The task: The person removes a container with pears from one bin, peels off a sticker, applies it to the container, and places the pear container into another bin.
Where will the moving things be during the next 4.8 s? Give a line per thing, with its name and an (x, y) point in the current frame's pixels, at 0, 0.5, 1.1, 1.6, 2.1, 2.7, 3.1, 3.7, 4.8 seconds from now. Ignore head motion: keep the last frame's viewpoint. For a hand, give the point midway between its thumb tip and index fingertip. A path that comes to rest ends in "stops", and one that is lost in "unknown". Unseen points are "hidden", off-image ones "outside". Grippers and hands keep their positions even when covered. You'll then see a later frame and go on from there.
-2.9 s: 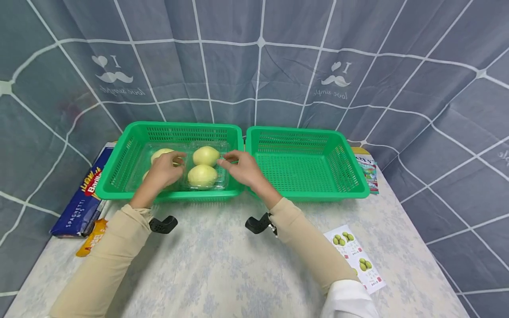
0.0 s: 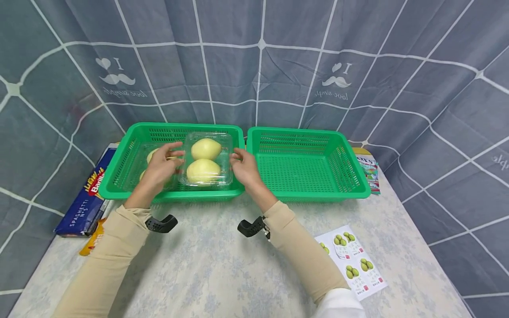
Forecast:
clear plastic container with two pears: (206, 160) (207, 160) (209, 159) (212, 162) (221, 183) (229, 219) (231, 241) (236, 238) (239, 234)
left hand: (178, 150) (179, 150) (180, 144) (183, 148) (193, 168) (201, 199) (205, 219) (210, 226) (209, 221)
right hand: (230, 152) (230, 152) (234, 150) (238, 152) (250, 163) (259, 195) (260, 217) (262, 222) (316, 245)

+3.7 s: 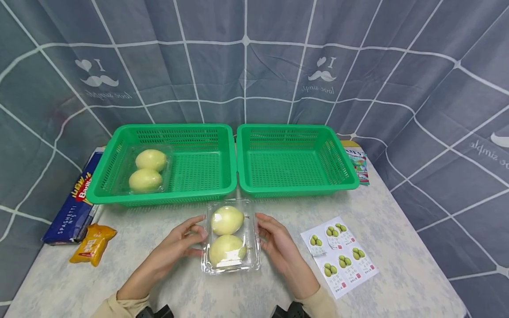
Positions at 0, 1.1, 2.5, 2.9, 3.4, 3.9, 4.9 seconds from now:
pear label sticker: (317, 246) (316, 245) (297, 235) (262, 230) (238, 225) (230, 219) (232, 224)
left hand: (203, 225) (201, 220) (189, 218) (221, 233) (227, 223) (217, 220) (218, 220)
right hand: (254, 218) (309, 238) (300, 229) (268, 223) (245, 219) (238, 214) (240, 219)

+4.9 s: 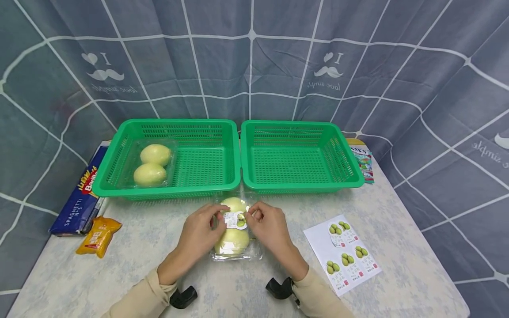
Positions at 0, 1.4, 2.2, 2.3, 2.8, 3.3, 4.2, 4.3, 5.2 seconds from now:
clear plastic container with two pears: (235, 228) (235, 228) (235, 228) (235, 228) (238, 231) (239, 233) (255, 227) (255, 226) (272, 168)
pear label sticker: (235, 220) hidden (237, 218) (237, 219) (239, 224) (240, 226) (258, 220) (258, 218) (272, 160)
left hand: (221, 216) (231, 229) (227, 231) (221, 227) (210, 220) (212, 224) (225, 215) (226, 212) (247, 158)
right hand: (244, 215) (237, 230) (238, 235) (245, 228) (261, 219) (262, 222) (280, 215) (280, 213) (293, 157)

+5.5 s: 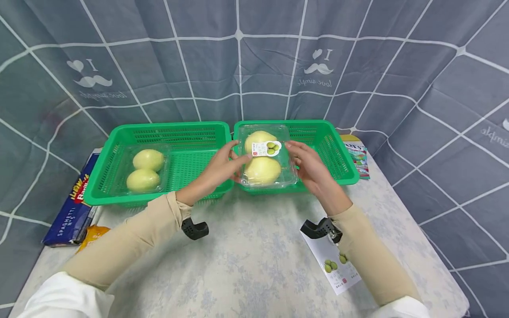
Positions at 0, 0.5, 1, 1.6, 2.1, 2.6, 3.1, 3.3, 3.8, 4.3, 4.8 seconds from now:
clear plastic container with two pears: (265, 157) (267, 149) (270, 155) (270, 163) (269, 164) (263, 164) (260, 163) (257, 164) (262, 162) stops
clear plastic container with two pears: (146, 170) (146, 170) (146, 170) (146, 170) (146, 170) (146, 170) (145, 169) (146, 169) (179, 164) (191, 163) (190, 163)
pear label sticker: (266, 148) (268, 141) (270, 145) (272, 154) (270, 156) (265, 155) (260, 156) (257, 155) (264, 156) stops
left hand: (244, 147) (248, 141) (254, 144) (257, 152) (259, 164) (245, 164) (126, 153) (127, 160) (152, 158) (162, 161) (162, 161)
right hand: (284, 144) (284, 135) (282, 142) (282, 148) (279, 150) (276, 150) (264, 147) (246, 149) (204, 153) stops

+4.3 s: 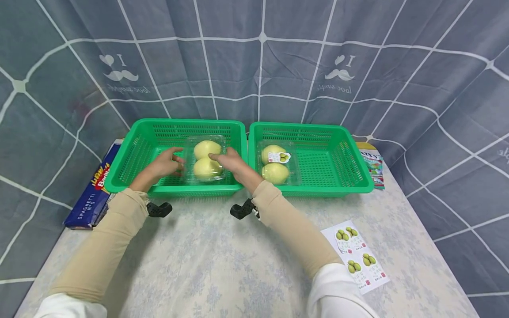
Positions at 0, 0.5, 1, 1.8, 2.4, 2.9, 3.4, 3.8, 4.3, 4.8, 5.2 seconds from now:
clear plastic container with two pears: (207, 160) (206, 160) (204, 161) (206, 153) (211, 155) (227, 174) (235, 194) (239, 220) (240, 245) (240, 245) (239, 230)
left hand: (179, 156) (179, 156) (178, 155) (177, 147) (180, 146) (193, 164) (202, 184) (208, 205) (211, 228) (212, 230) (210, 221)
right hand: (218, 150) (217, 150) (216, 150) (225, 141) (237, 143) (253, 163) (262, 180) (267, 206) (264, 232) (263, 234) (265, 221)

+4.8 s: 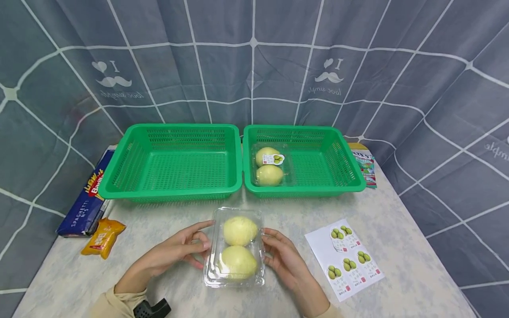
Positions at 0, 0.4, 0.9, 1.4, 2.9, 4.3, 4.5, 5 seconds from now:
clear plastic container with two pears: (236, 246) (235, 231) (239, 229) stops
left hand: (208, 232) (206, 224) (208, 223) (208, 221) (207, 220) (206, 220) (206, 220) (202, 217)
right hand: (259, 234) (261, 222) (264, 220) (266, 219) (338, 233) (333, 233) stops

